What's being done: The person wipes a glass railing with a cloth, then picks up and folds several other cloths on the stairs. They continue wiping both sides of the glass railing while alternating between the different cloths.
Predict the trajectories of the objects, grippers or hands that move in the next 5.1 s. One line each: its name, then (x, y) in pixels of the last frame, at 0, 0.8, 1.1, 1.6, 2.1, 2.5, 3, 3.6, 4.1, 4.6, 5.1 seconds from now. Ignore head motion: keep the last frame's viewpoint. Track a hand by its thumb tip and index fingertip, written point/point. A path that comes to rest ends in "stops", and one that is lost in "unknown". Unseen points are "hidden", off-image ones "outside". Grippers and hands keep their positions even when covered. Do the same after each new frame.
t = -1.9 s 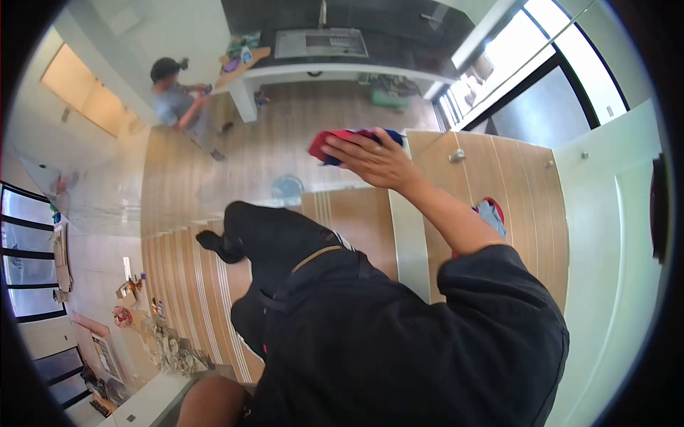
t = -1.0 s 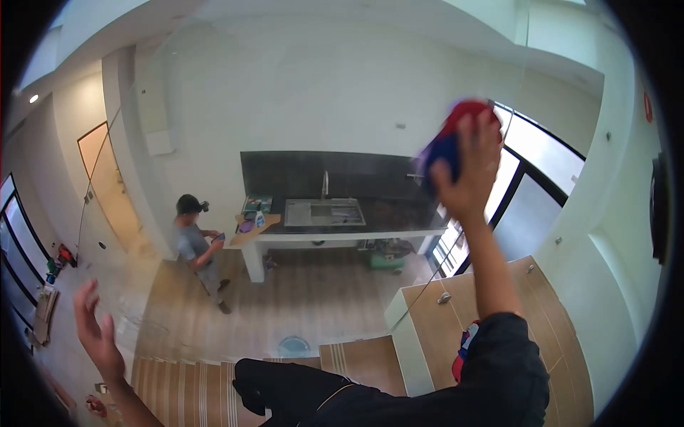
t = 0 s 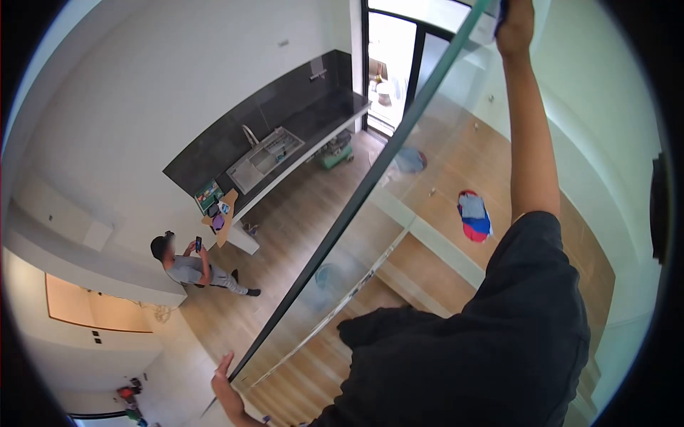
purple, red and navy cloth: (499, 17) (380, 251) (424, 145) (418, 212) (405, 229) (429, 160) (383, 258) (413, 210) (347, 292) (402, 174) (252, 325)
left hand: (215, 370)/(230, 357) (236, 344)/(244, 302) (269, 292)/(326, 183) (447, 103)/(397, 51) (442, 99)/(402, 50) (461, 78)/(408, 8) (485, 99)/(429, 33) (437, 38)/outside (325, 6)/(313, 3) (201, 49)/(323, 8) (227, 328)/(229, 316)
right hand: outside (375, 256)/(393, 240) (386, 201)/(435, 127) (418, 210)/(424, 209) (409, 226)/(409, 227) (426, 177)/(455, 152) (386, 254)/(390, 255) (404, 222)/(417, 195) (345, 289)/(350, 288) (496, 122)/(497, 64) (484, 274)/(473, 268)

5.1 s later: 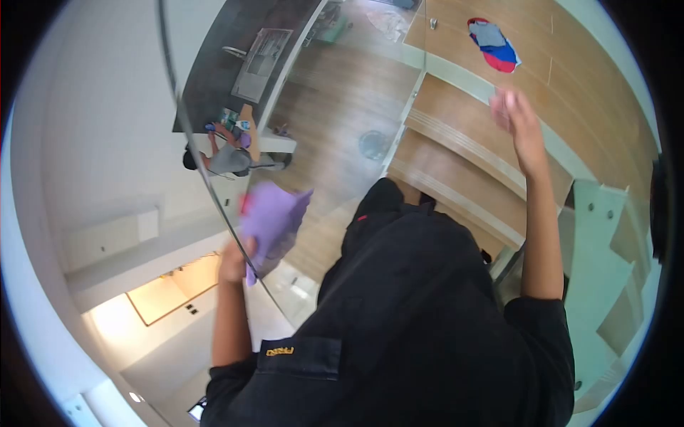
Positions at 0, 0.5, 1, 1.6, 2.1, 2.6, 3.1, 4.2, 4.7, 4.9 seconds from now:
purple, red and navy cloth: (271, 222) (254, 24) (299, 67) (335, 131) (336, 192) hidden (347, 189) (353, 175) outside (302, 67)
left hand: (246, 236)/(249, 223) (283, 72)/(209, 27) (252, 81)/(269, 55) (316, 123)/(328, 109) (311, 184)/(324, 185) unknown
right hand: (513, 95)/(499, 90) (498, 271)/(491, 275) (487, 263)/(481, 266) (496, 255)/(488, 257) (497, 271)/(489, 273) (489, 276)/(480, 280) (504, 264)/(497, 263) (488, 285)/(480, 287) (481, 220)/(482, 222) (497, 146)/(502, 149)

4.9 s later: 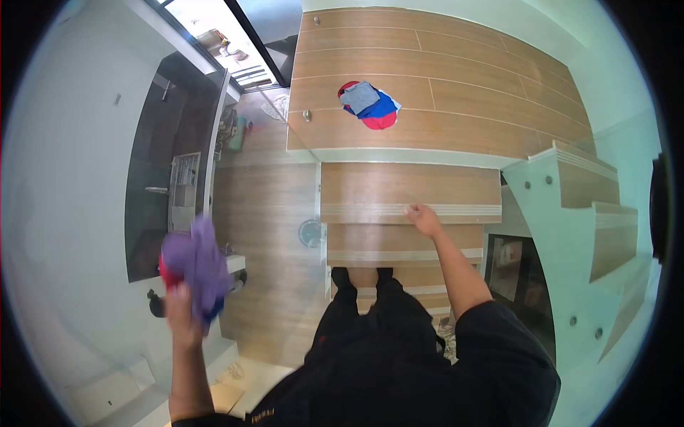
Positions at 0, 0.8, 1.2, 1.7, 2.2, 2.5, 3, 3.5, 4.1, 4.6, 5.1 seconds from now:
purple, red and navy cloth: (197, 269) (148, 352) (141, 319) (156, 341) (160, 334) (145, 340) (165, 331) hidden (241, 214) (98, 25) (288, 256)
grey, blue and red cloth: (381, 113) (422, 105) (174, 281) (86, 142) (41, 141) (149, 319) (252, 160) hidden (206, 287) (88, 2) (298, 227)
left hand: (171, 287)/(179, 265) (132, 366)/(135, 345) (120, 353)/(131, 314) (180, 386)/(159, 330) (160, 366)/(161, 331) (162, 369)/(167, 334) (150, 365)/(161, 318) unknown
right hand: (406, 210)/(413, 206) (458, 104)/(442, 93) (209, 359)/(213, 350) (91, 220)/(74, 127) unknown

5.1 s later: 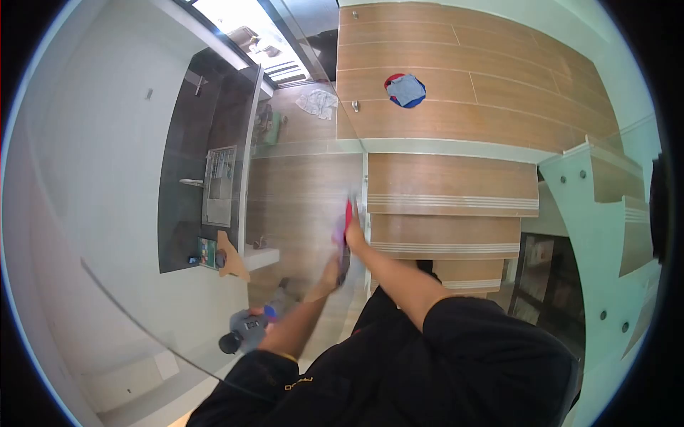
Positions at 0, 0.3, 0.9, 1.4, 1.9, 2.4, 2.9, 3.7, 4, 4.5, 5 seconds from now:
purple, red and navy cloth: (340, 243) (341, 252) (244, 226) (88, 195) (296, 224) (223, 213) (262, 265) (263, 252) (263, 252) (246, 212) (256, 236)
grey, blue and red cloth: (352, 213) (350, 209) (259, 260) (126, 194) (257, 151) (244, 146) (256, 207) (277, 205) (286, 220) (391, 262) (498, 297)
left hand: (334, 245)/(347, 243) (337, 239)/(348, 236) (270, 269)/(273, 249) (191, 231)/(159, 180) (287, 234)/(296, 214) (247, 235)/(219, 191) (262, 276)/(265, 233) (251, 274)/(258, 231) (250, 272)/(260, 232) (223, 218)/(230, 177) (234, 216)/(254, 183)
right hand: (345, 218)/(350, 204) (352, 204)/(352, 196) (265, 303)/(244, 251) (142, 232)/(103, 114) (260, 168)/(266, 104) (252, 155)/(245, 99) (265, 221)/(256, 169) (296, 192)/(251, 144) (291, 197)/(250, 152) (394, 254)/(377, 222) (505, 280)/(506, 266)

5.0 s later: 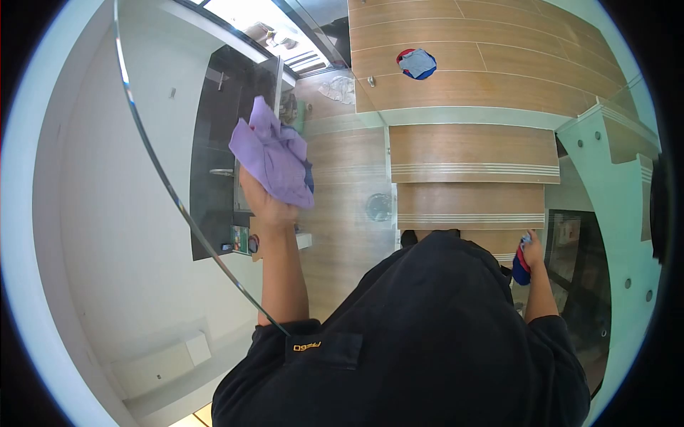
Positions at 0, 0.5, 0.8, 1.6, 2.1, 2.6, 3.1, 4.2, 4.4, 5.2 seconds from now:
purple, red and navy cloth: (274, 155) (286, 166) (255, 101) (299, 156) (269, 101) (250, 390) (362, 341) (525, 291) (518, 276) (518, 244)
grey, blue and red cloth: (522, 262) (515, 279) (515, 280) (517, 282) (513, 273) (429, 231) (309, 298) (250, 145) (284, 163) hidden
left hand: (255, 137)/(271, 115) (264, 139)/(283, 128) (235, 92)/(254, 80) (285, 135)/(298, 129) (244, 81)/(257, 67) (219, 407)/(184, 331) (308, 346)/(290, 314) (264, 150)/(269, 137) (264, 138)/(273, 122) (279, 118)/(274, 100)
right hand: (528, 243)/(528, 228) (520, 263)/(521, 251) (520, 265)/(520, 252) (522, 265)/(522, 253) (519, 257)/(518, 243) (432, 225)/(416, 208) (382, 358)/(363, 337) (522, 293)/(528, 294) (518, 277)/(522, 276) (519, 245)/(522, 242)

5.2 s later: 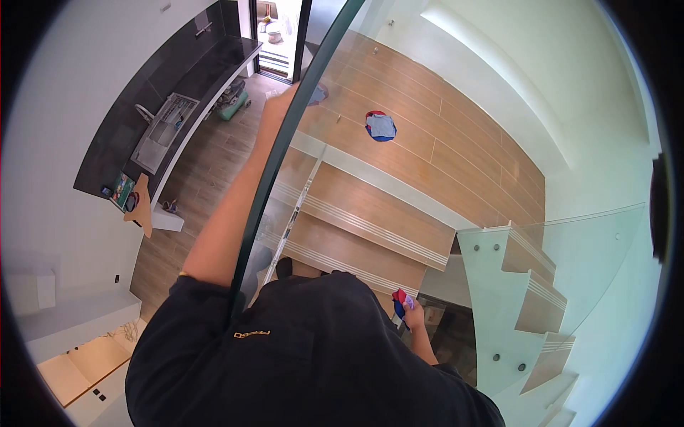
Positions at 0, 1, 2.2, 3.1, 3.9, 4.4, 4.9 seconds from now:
purple, red and navy cloth: (402, 302) (388, 327) (389, 314) (377, 331) (390, 312) (386, 310) (377, 334)
grey, blue and red cloth: hidden (310, 142) (317, 148) (319, 155) (341, 83) (298, 166) (317, 173)
left hand: (317, 104)/(323, 87) (325, 113)/(342, 79) (325, 131)/(339, 94) (314, 129)/(333, 124) (332, 59)/(351, 58) (288, 116)/(299, 101) (314, 126)/(329, 109)
right hand: (404, 303)/(406, 302) (389, 328)/(390, 326) (392, 313)/(394, 312) (378, 333)/(381, 331) (393, 312)/(394, 311) (390, 309)/(392, 309) (378, 336)/(380, 336)

